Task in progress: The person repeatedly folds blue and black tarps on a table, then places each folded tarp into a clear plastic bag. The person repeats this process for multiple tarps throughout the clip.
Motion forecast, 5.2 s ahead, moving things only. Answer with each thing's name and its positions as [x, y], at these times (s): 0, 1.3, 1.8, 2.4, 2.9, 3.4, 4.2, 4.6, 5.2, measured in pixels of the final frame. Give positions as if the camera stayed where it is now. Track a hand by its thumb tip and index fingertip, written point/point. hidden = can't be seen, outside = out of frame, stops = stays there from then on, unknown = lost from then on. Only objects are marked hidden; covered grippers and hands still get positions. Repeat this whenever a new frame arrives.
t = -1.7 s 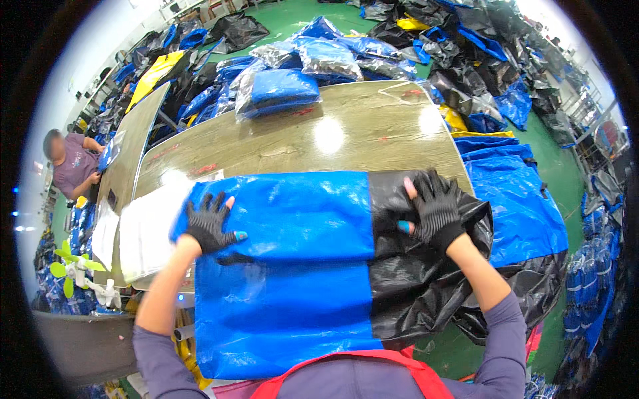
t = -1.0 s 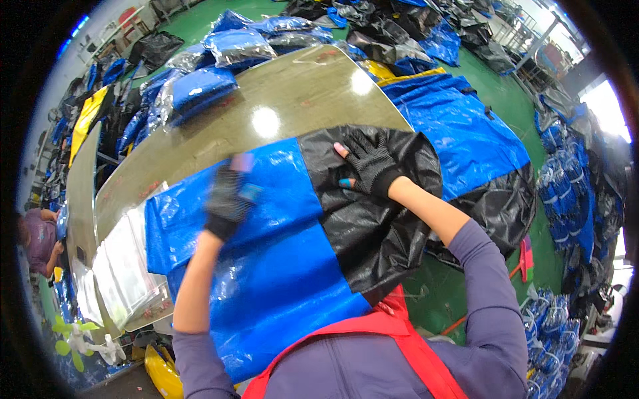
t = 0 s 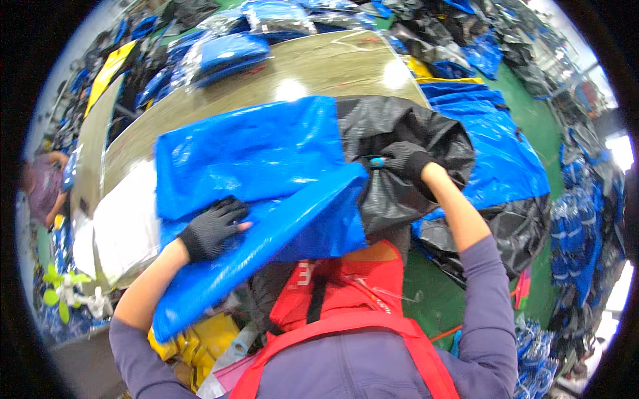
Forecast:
blue and black tarp: [310, 185] [326, 195] [329, 188] [308, 199] [321, 191] [321, 196] [289, 221] [281, 223] [272, 225]
left hand: [229, 241]/[247, 224] [339, 193]/[356, 165] [323, 237]/[339, 211] [187, 265]/[186, 258] [305, 214]/[292, 178] [391, 195]/[377, 154] [321, 200]/[312, 164] [260, 223]/[249, 197] [174, 260]/[178, 245]
right hand: [372, 163]/[384, 161] [373, 210]/[380, 176] [350, 154]/[370, 140] [360, 146]/[382, 141] [374, 147]/[383, 132] [451, 157]/[468, 150] [340, 194]/[346, 153] [296, 205]/[291, 168] [286, 241]/[274, 222]

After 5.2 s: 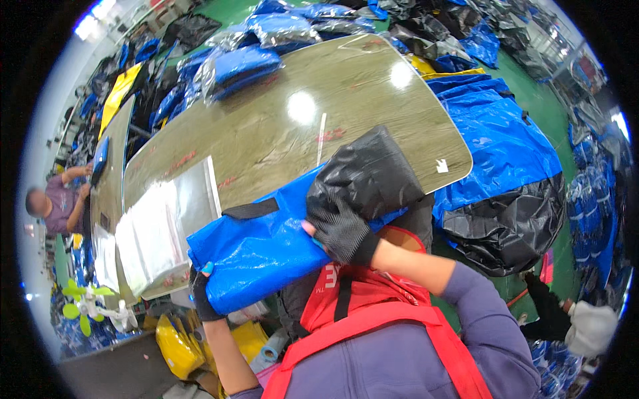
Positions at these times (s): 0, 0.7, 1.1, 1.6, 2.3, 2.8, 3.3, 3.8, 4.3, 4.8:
blue and black tarp: [300, 224] [354, 192] [354, 198] [349, 157] [351, 181] [334, 222] [299, 265] [303, 265] [315, 266] [351, 259]
clear plastic bag: hidden hidden hidden [185, 210] [179, 224] [249, 207] [251, 189] [268, 193] [296, 189] [347, 209]
left hand: [204, 265]/[206, 251] [392, 182]/[394, 149] [382, 166]/[393, 148] [333, 192]/[318, 181] [203, 212]/[201, 210] [257, 219]/[254, 217] [267, 251]/[261, 236] [242, 246]/[232, 240] [285, 272]/[273, 252] [298, 266]/[290, 249]
right hand: [315, 239]/[302, 221] [347, 275]/[337, 259] [377, 217]/[382, 176] [390, 174]/[383, 164] [389, 180]/[381, 172] [362, 214]/[356, 194] [319, 198]/[318, 203] [324, 206]/[334, 206] [343, 231]/[349, 209] [382, 262]/[378, 253]

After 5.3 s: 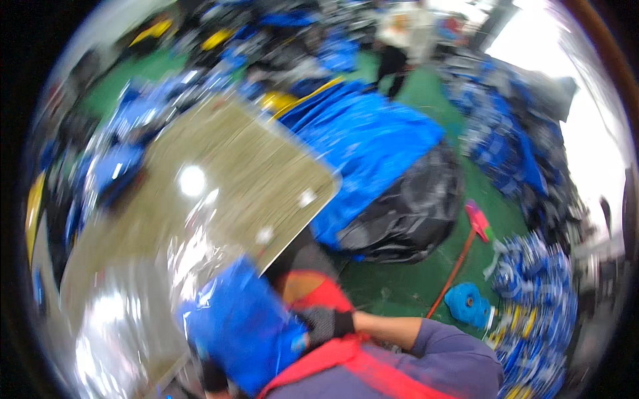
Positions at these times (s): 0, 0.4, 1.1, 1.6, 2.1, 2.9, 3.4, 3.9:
blue and black tarp: [243, 324] [257, 303] [254, 326] [251, 329] [257, 324] [228, 310] [248, 329] [238, 327]
clear plastic bag: [215, 274] [214, 262] [227, 297] [218, 311] [234, 316] [222, 352] [233, 347] [214, 336]
left hand: [201, 326]/[188, 314] [228, 272]/[215, 259] [232, 340]/[218, 320] [213, 339]/[212, 319] [232, 344]/[234, 331] [182, 303]/[167, 285] [185, 313]/[192, 309] [157, 278]/[155, 270]
right hand: [301, 347]/[284, 319] [286, 327]/[273, 303] [280, 329]/[267, 305] [275, 332]/[267, 316] [284, 328]/[278, 315] [240, 248]/[224, 243] [253, 248]/[255, 255] [226, 259]/[226, 245]

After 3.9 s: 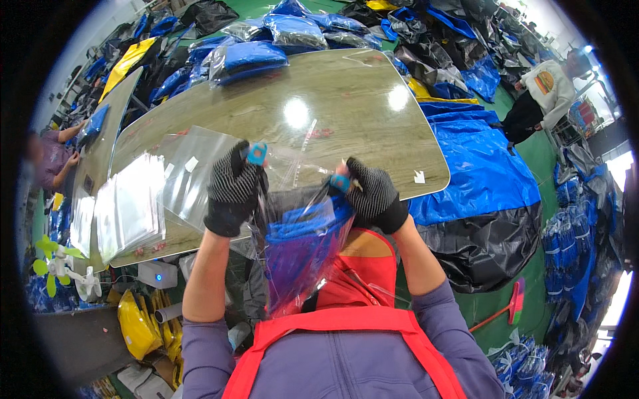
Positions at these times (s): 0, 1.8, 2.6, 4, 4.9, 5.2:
blue and black tarp: [303, 244] [300, 241] [297, 234] [286, 241] hidden hidden
clear plastic bag: [303, 229] [295, 221] [296, 212] [290, 223] hidden hidden
blue and black tarp: [481, 198] [481, 198] [481, 198] [479, 202] [372, 141] [306, 174]
left hand: [261, 155]/[259, 149] [244, 168]/[250, 165] [231, 166]/[238, 159] [239, 173]/[233, 160] [157, 93]/[196, 94] [196, 164]/[194, 162]
right hand: [332, 180]/[338, 170] [321, 153]/[330, 140] [286, 104]/[288, 98] [419, 218]/[426, 208] [329, 302]/[323, 292] [410, 147]/[432, 138]

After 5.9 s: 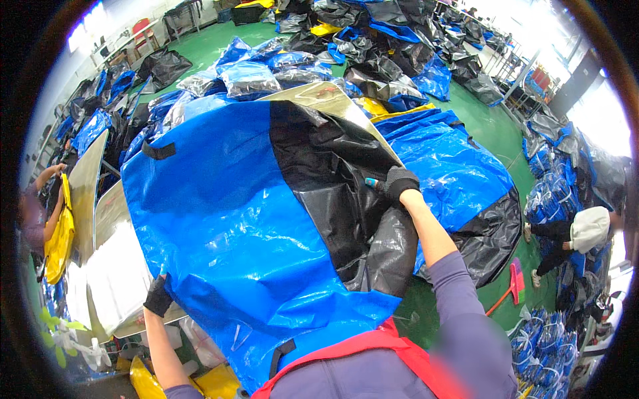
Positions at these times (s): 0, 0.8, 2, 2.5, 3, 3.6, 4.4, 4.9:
blue and black tarp: [275, 224] [249, 236] [265, 227] [265, 222] [270, 223] [263, 240] [277, 237] [295, 239]
left hand: [164, 276]/[168, 265] [131, 290]/[141, 278] [374, 294]/[376, 279] [318, 213]/[311, 181] [330, 233]/[323, 199] [189, 362]/[178, 357] [387, 320]/[403, 283] [194, 197]/[186, 187]
right hand: [369, 183]/[392, 177] [400, 179]/[409, 175] [318, 120]/[325, 100] [349, 187]/[375, 191] [419, 171]/[419, 154] [361, 179]/[367, 155] [334, 151]/[339, 126] [332, 150]/[341, 134]

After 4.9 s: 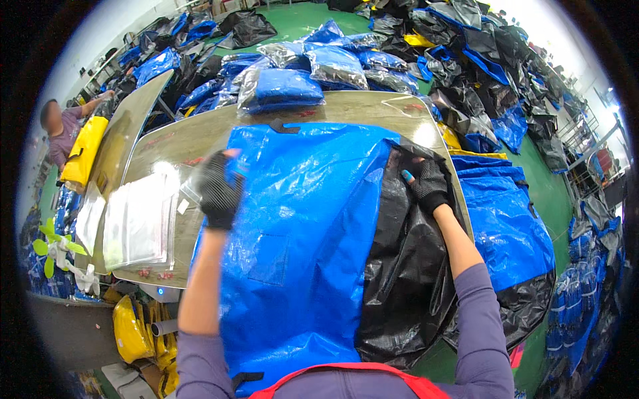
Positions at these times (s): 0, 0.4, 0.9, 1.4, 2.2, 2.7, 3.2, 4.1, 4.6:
blue and black tarp: [334, 249] [323, 241] [308, 239] [316, 263] [323, 267] [339, 266] [337, 231] [317, 242] [321, 236]
left hand: [244, 174]/[239, 160] [214, 160]/[209, 154] [251, 179]/[234, 150] [336, 218]/[337, 195] [242, 245]/[240, 212] [351, 234]/[357, 201] [368, 276]/[382, 250] [205, 254]/[188, 228] [263, 234]/[253, 225]
right hand: [404, 173]/[417, 159] [399, 168]/[413, 153] [402, 203]/[404, 186] [367, 235]/[350, 225] [384, 222]/[389, 187] [420, 327]/[415, 316] [398, 230]/[407, 231] [393, 240]/[398, 231] [393, 219]/[400, 216]

